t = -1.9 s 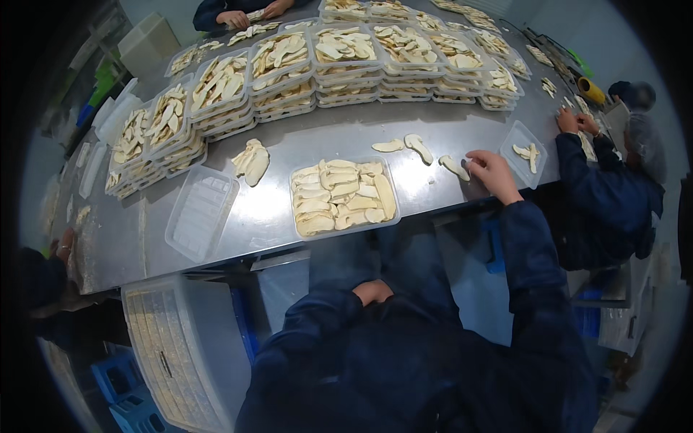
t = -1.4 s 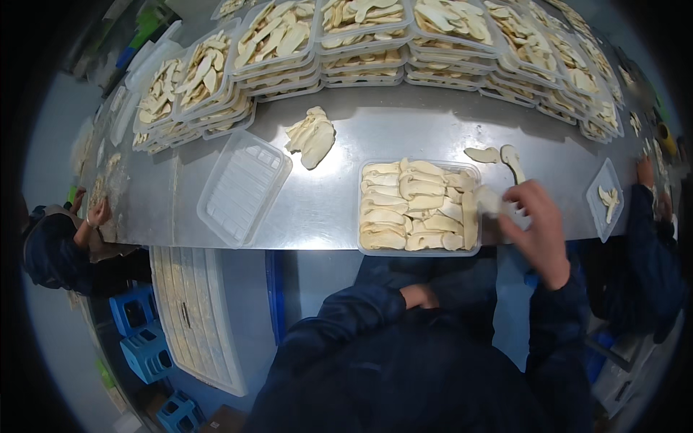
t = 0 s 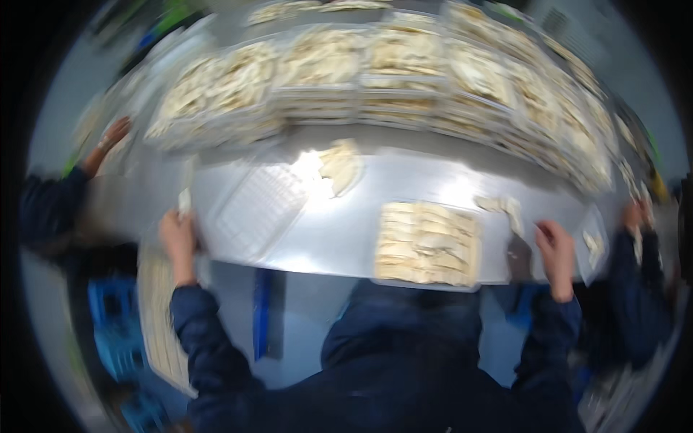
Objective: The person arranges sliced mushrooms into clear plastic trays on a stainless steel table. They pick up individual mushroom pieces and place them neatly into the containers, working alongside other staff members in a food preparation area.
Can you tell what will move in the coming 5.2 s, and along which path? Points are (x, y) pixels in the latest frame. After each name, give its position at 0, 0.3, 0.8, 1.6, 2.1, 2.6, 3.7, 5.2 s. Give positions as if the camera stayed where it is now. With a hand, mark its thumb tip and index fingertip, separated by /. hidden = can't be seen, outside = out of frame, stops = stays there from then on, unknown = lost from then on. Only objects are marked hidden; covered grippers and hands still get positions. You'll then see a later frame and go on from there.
curved mushroom slice with cap: (512, 213) (517, 215) (523, 229) (517, 232) (513, 234) (513, 234) (512, 232) (518, 235)
short beige mushroom slice: (488, 202) (488, 202) (488, 202) (495, 200) (442, 255) (437, 252) stops
slender white mushroom slice: (185, 199) (168, 193) (409, 341) (431, 339) (434, 338) (435, 318) (435, 323) (424, 303)
left hand: (189, 213)/(181, 215) (171, 208)/(170, 206) (391, 351)/(403, 331) (414, 350)/(424, 337) (419, 349)/(427, 334) (416, 328)/(421, 322) (418, 321)/(424, 312) (416, 305)/(423, 297)
right hand: (539, 232)/(540, 225) (522, 233)/(530, 227) (526, 240)/(534, 234) (496, 211)/(508, 209) (454, 264)/(460, 251) (453, 299)/(455, 278) (514, 243)/(524, 239) (450, 305)/(462, 280)

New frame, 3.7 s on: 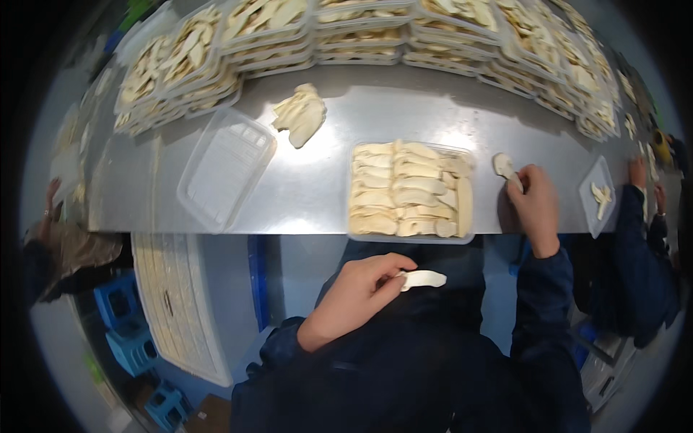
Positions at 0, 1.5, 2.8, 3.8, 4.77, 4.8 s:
curved mushroom slice with cap: (507, 170) (512, 171) (416, 211) stops
slender white mushroom slice: (422, 279) (408, 256) (410, 272) (418, 227) stops
left hand: (403, 278)/(409, 268) (398, 261)/(406, 250) (405, 274)/(411, 262) (385, 244)/(387, 219) (388, 251)/(385, 212) (388, 250)/(385, 212)
right hand: (510, 183)/(521, 178) (438, 257)/(448, 228) (439, 222)/(441, 204) (436, 236)/(438, 221) (498, 201)/(470, 216) (497, 202)/(469, 216)

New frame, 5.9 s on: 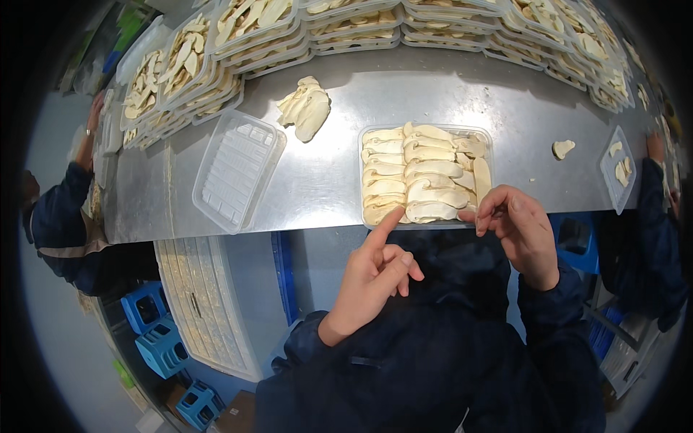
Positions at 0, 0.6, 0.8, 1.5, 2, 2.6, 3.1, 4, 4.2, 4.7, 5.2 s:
small bunch of mushroom slices: (304, 108) (304, 108) (308, 105) (374, 82) (519, 107) stops
narrow capped mushroom slice: hidden hidden hidden hidden hidden hidden (514, 154) (468, 137) stops
arched mushroom slice: hidden hidden hidden hidden (478, 87) (476, 78) (483, 75) (483, 75) (483, 75) (483, 74) (488, 141)
left hand: (408, 255)/(400, 210) (295, 164)/(284, 136) (310, 132)/(297, 91) (371, 106)/(358, 71) (303, 137)/(304, 122) (298, 141)/(300, 126) (294, 142)/(297, 128) (291, 161)/(297, 146) (291, 160)/(297, 145) (314, 136)/(321, 121) (456, 106)/(450, 120)
right hand: (511, 197)/(479, 213) (562, 178)/(542, 184) (563, 185)/(547, 190) (568, 192)/(559, 196) (524, 124)/(522, 118) (491, 89)/(496, 88) (525, 167)/(526, 160) (486, 151)/(489, 141) (486, 151)/(489, 139) (486, 87)/(499, 83) (498, 148)/(504, 135)

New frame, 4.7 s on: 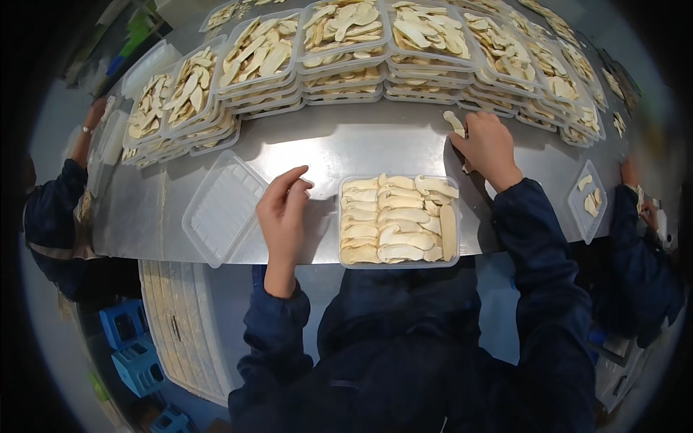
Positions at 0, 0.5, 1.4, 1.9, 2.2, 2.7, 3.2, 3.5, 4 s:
arched mushroom slice: (455, 123) (453, 189) (436, 201) (436, 201) (436, 201) (431, 203) (429, 194) (436, 191) (436, 191)
left hand: (299, 183)/(306, 169) (426, 157)/(421, 170) (419, 159)/(419, 170) (422, 160)/(418, 173) (420, 157)/(417, 175) (421, 157)/(416, 175) (423, 157)/(416, 175) (422, 158)/(417, 175) (412, 147)/(414, 162)
right hand: (457, 136)/(470, 131) (463, 195)/(469, 182) (467, 199)/(467, 186) (461, 198)/(461, 188) (459, 198)/(459, 186) (438, 211)/(440, 195) (440, 203)/(443, 188) (468, 184)/(472, 172) (503, 171)/(511, 166)

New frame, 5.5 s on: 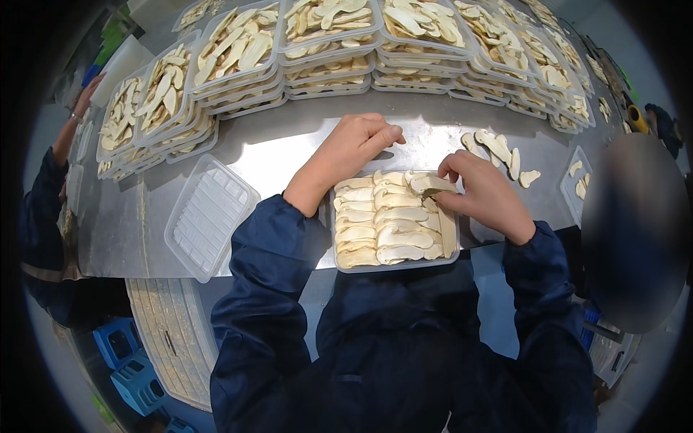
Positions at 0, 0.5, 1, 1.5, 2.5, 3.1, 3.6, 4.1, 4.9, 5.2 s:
small stubby mushroom piece: (528, 178) (528, 178) (528, 178) (528, 178) (528, 178) (528, 178) (528, 178) (523, 153) (465, 193) (434, 189)
arched mushroom slice: (432, 184) (475, 112) stops
hooked mushroom slice with cap: (471, 144) (471, 144) (448, 139) stops
round-capped mushroom slice: hidden hidden hidden (499, 150) (430, 181) stops
small narrow mushroom slice: (514, 163) (514, 163) (514, 163) (514, 163) (514, 163) (514, 163) (518, 185) (515, 192) stops
left hand: (400, 131)/(397, 142) (401, 133)/(398, 143) (391, 132)/(396, 142) (389, 130)/(391, 142) (399, 136)/(400, 149) (388, 130)/(399, 147) (383, 127)/(392, 143) (387, 127)/(392, 143) (384, 127)/(391, 142) (393, 130)/(396, 141)
right hand: (443, 196)/(447, 179) (451, 192)/(456, 177) (468, 147)/(473, 135) (536, 175)/(535, 167) (448, 189)/(446, 178) (533, 160)/(529, 148) (523, 192)/(522, 187) (521, 158)/(529, 166) (477, 200)/(480, 184) (447, 200)/(450, 182)

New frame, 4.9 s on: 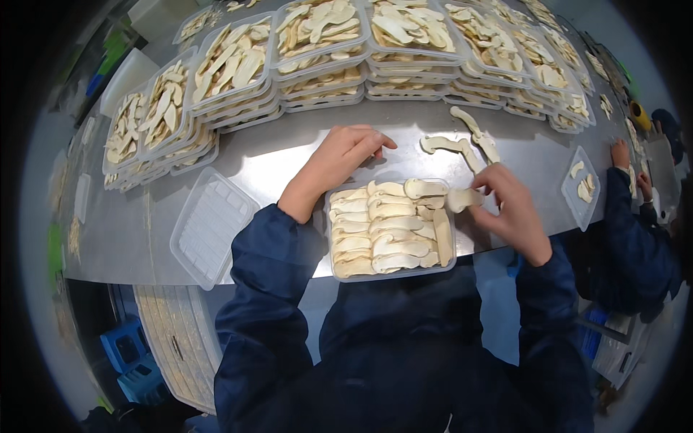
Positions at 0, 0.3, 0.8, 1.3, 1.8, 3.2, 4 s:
small stubby mushroom piece: (463, 199) (432, 195) stops
hooked mushroom slice with cap: (441, 144) (441, 144) (441, 144) (441, 144) (441, 144) (441, 144) (455, 192)
flat cream mushroom slice: (485, 146) (485, 146) (485, 146) (491, 144) (490, 146) (432, 210) (432, 213)
right hand: (476, 206)/(479, 190) (446, 206)/(448, 188) (470, 190)/(476, 170) (499, 156)/(508, 155) (481, 166)/(487, 162) (456, 217)/(458, 203) (472, 198)/(476, 187)

